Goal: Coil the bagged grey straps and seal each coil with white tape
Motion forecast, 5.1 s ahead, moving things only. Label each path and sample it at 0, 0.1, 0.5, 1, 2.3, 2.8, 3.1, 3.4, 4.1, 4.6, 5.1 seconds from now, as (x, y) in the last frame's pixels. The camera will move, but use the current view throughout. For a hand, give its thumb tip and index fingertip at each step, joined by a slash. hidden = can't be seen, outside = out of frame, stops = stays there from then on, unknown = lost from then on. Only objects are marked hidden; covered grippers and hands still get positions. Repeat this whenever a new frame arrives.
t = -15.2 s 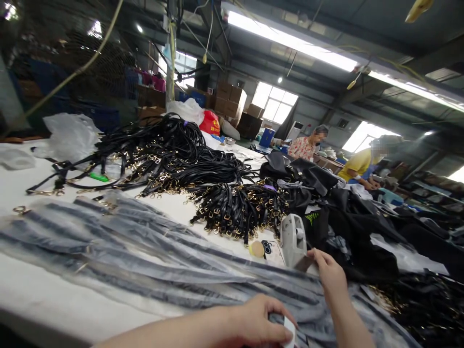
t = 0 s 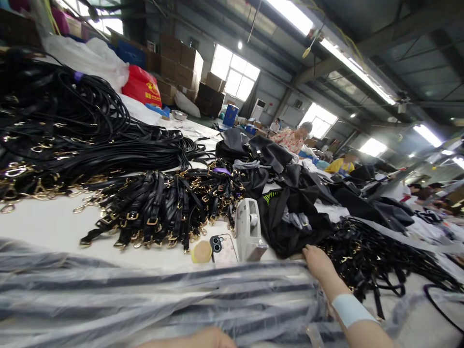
white tape strip: hidden hidden (306, 254) (274, 330) hidden hidden outside outside outside outside outside
right hand: (301, 256)/(302, 256) (302, 256)/(303, 256) (312, 276)/(309, 277) outside/(279, 335) unknown

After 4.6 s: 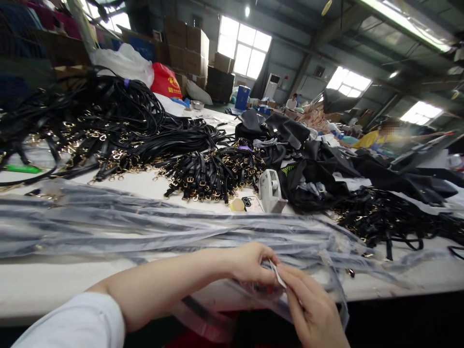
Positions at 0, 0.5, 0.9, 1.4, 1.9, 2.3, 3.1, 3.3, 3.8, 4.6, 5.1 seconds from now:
bagged grey strap coil with gold clasp: (265, 281) (271, 275) (259, 288) (273, 268) (267, 249) (262, 233) (270, 239) (279, 247) (263, 257) (262, 254) (262, 234)
white tape strip: (278, 275) (277, 270) (275, 282) (273, 260) (271, 242) (270, 228) (275, 236) (279, 252) (271, 240) (269, 238) (265, 224)
left hand: (283, 289)/(283, 277) (274, 284)/(280, 272) (274, 289)/(276, 282) (279, 290)/(284, 280) unknown
right hand: (287, 289)/(276, 275) (292, 278)/(278, 267) (287, 271)/(272, 275) (291, 206)/(289, 203) (284, 202)/(284, 209) (301, 237)/(299, 245) (269, 245)/(262, 247) (272, 253)/(266, 254) (281, 262)/(271, 255) (281, 194)/(281, 199) (287, 221)/(285, 226)

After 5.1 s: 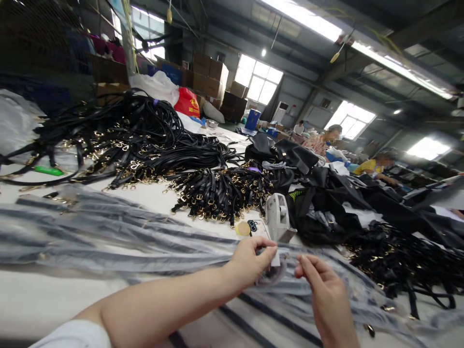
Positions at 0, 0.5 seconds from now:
right hand: (300, 258)/(297, 264) (279, 273)/(276, 287)

